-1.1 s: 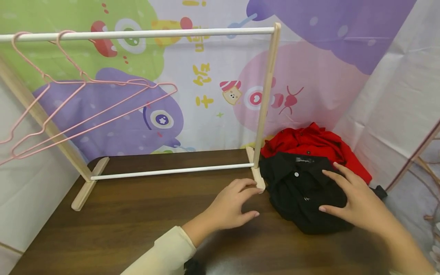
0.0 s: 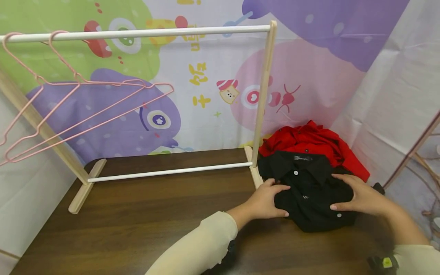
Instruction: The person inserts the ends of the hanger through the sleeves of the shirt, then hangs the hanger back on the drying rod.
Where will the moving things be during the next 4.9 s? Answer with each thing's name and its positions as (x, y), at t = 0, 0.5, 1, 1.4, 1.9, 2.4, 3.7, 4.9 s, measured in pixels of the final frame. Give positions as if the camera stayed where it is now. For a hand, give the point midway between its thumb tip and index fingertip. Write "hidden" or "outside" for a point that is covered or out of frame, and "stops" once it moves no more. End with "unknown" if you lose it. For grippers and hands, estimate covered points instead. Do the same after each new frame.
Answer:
black shirt: (313, 190) (312, 193) (308, 203) (305, 210) (291, 217) (275, 220) (236, 217) (213, 201)
left hand: (283, 197) (283, 203) (278, 213) (273, 221) (258, 228) (240, 236) (207, 238) (191, 218)
right hand: (324, 188) (316, 200) (313, 213) (308, 221) (295, 229) (276, 237) (240, 231) (221, 210)

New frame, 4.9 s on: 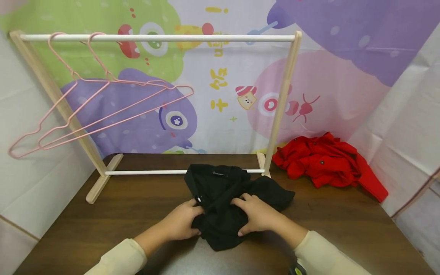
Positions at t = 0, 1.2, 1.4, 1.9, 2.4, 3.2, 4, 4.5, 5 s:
black shirt: (225, 204) (227, 202) (228, 204) (228, 204) (227, 204) (228, 204) (230, 195) (231, 183) (232, 195)
left hand: (202, 219) (197, 213) (188, 210) (184, 179) (194, 164) (197, 164) (199, 144) (203, 126) (201, 149)
right hand: (231, 214) (238, 204) (243, 199) (241, 174) (233, 166) (232, 170) (251, 152) (264, 132) (264, 149)

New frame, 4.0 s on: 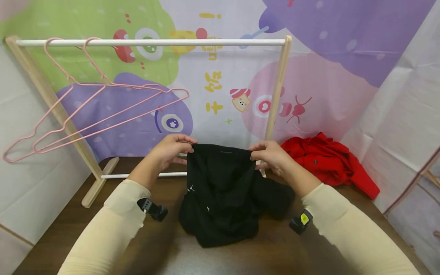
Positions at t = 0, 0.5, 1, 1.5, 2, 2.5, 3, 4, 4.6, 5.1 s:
black shirt: (225, 195) (226, 183) (227, 195) (229, 199) (228, 202) stops
left hand: (195, 146) (198, 128) (197, 150) (199, 162) (196, 171) (192, 162) (192, 166) (160, 158) (114, 136) (66, 118)
right hand: (246, 153) (258, 133) (258, 150) (253, 161) (250, 167) (253, 165) (254, 161) (249, 163) stops

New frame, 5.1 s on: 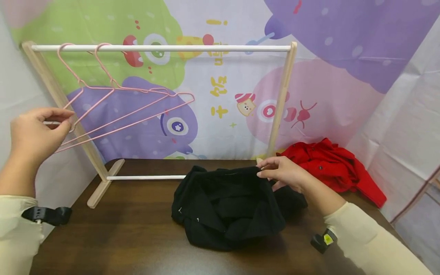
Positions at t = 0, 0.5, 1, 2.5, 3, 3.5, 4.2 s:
pink wire hanger: (93, 113) (93, 113) (93, 113) (70, 141) (66, 156) (77, 180) (103, 195)
left hand: (76, 120) (61, 109) (64, 118) (43, 145) (45, 163) (58, 187) (78, 201)
right hand: (254, 169) (254, 170) (254, 172) (252, 178) stops

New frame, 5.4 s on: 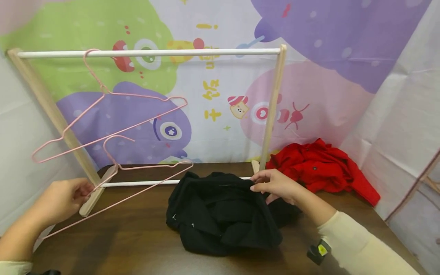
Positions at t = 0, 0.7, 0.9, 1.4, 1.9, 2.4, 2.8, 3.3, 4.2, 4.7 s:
black shirt: (227, 213) (227, 212) (227, 211) (229, 209) (230, 206) (228, 204) (228, 205) (230, 205) (231, 208) (231, 209)
pink wire hanger: (120, 187) (135, 177) (143, 176) (160, 178) (190, 187) (211, 187) (222, 188) (233, 186) (240, 187) (245, 186)
left hand: (95, 191) (108, 176) (114, 175) (127, 175) (157, 181) (181, 183) (193, 188) (203, 189) (209, 187) (215, 187)
right hand: (248, 182) (248, 177) (249, 174) (253, 166) (250, 160) (242, 155) (239, 158) (236, 158) (244, 168) (244, 167)

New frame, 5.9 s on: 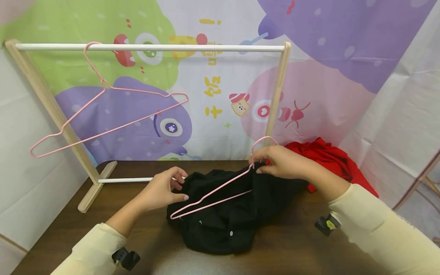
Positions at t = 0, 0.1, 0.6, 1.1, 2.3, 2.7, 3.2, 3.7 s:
black shirt: (232, 207) (232, 207) (233, 207) (232, 206) (223, 200) stops
pink wire hanger: (250, 182) (250, 182) (251, 182) (253, 182) (249, 182) (245, 179) (246, 172) (247, 170)
left hand: (187, 185) (187, 189) (187, 194) (179, 189) (164, 166) (179, 162) (208, 197) (217, 190)
right hand: (250, 169) (250, 169) (251, 169) (254, 168) (249, 167) (245, 165) (246, 157) (247, 156)

